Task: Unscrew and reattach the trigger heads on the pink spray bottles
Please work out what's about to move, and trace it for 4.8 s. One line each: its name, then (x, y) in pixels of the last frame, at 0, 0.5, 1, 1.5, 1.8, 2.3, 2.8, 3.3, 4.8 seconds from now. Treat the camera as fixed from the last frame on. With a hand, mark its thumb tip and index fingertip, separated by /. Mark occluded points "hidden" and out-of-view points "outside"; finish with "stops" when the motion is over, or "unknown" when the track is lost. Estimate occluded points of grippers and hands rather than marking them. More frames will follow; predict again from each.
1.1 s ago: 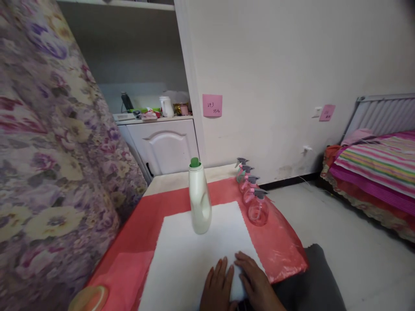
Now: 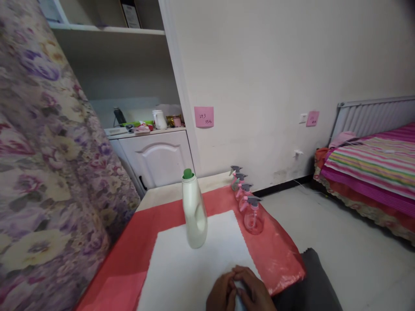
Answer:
left hand: (234, 288)/(236, 276) (234, 288)/(237, 277) (234, 287)/(236, 276) (235, 286)/(237, 278) (235, 285)/(237, 279) (235, 286)/(238, 280) (233, 290)/(238, 282) (234, 299)/(238, 287) (232, 270)/(232, 272)
right hand: (240, 291)/(233, 282) (239, 289)/(233, 282) (240, 290)/(233, 282) (290, 263)/(296, 253) (292, 276)/(292, 275) (282, 297)/(278, 296) outside (243, 234)/(244, 248) (233, 257)/(233, 269)

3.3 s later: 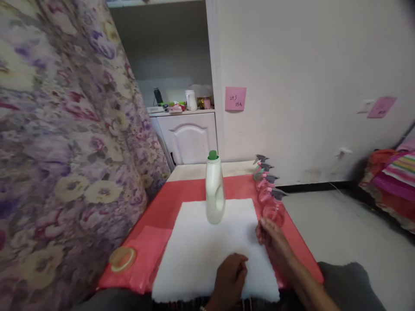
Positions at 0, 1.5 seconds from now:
left hand: (242, 272)/(248, 264) (244, 249)/(244, 250)
right hand: (261, 220)/(259, 233) (247, 238)/(245, 248)

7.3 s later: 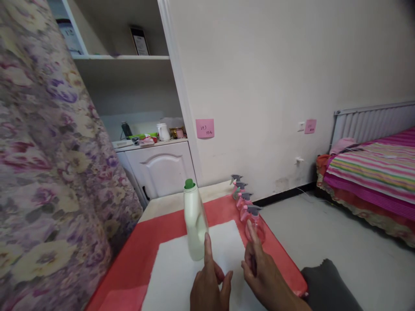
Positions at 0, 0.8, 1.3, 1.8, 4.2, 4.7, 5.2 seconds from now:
clear pink spray bottle: (256, 231) (256, 231) (255, 228) (257, 231) (253, 269) (251, 274) (246, 278)
grey and pink trigger head: (253, 211) (253, 211) (254, 211) (256, 214) hidden (239, 249) (236, 247)
left hand: (222, 269)/(205, 240) (214, 292)/(211, 266) unknown
right hand: (248, 263)/(251, 223) (255, 254)/(254, 234) (254, 237)/(262, 218) (254, 237)/(261, 219) (246, 292)/(231, 264) (244, 307)/(228, 258) (245, 308)/(227, 261)

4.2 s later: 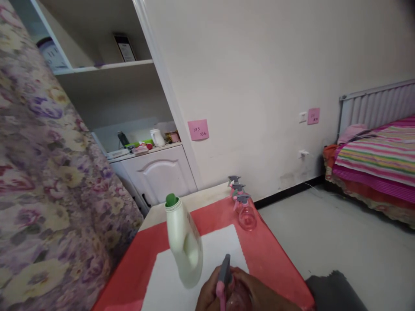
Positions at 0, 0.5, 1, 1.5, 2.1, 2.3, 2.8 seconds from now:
grey and pink trigger head: hidden (223, 271) (222, 267) (221, 268) (221, 265) (222, 267) (209, 257)
right hand: outside/(220, 285) outside/(220, 275) outside/(218, 278) outside/(219, 280) outside/(222, 273) outside/(220, 280) outside/(225, 275)

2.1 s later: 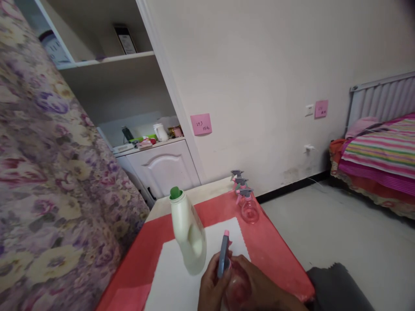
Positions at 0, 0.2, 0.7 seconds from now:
grey and pink trigger head: (224, 254) (224, 255) (211, 246)
left hand: (231, 267)/(228, 251) (231, 267)/(228, 259) (223, 258)/(217, 251)

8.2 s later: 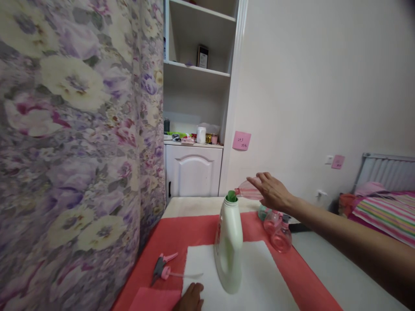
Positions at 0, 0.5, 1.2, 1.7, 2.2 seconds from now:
clear pink spray bottle: (252, 188) (252, 188) (252, 187) (250, 186) (244, 184)
right hand: (265, 195)/(249, 180) (265, 195)/(248, 179) (265, 191)/(246, 178) (265, 187)/(244, 178) (252, 187)/(237, 178)

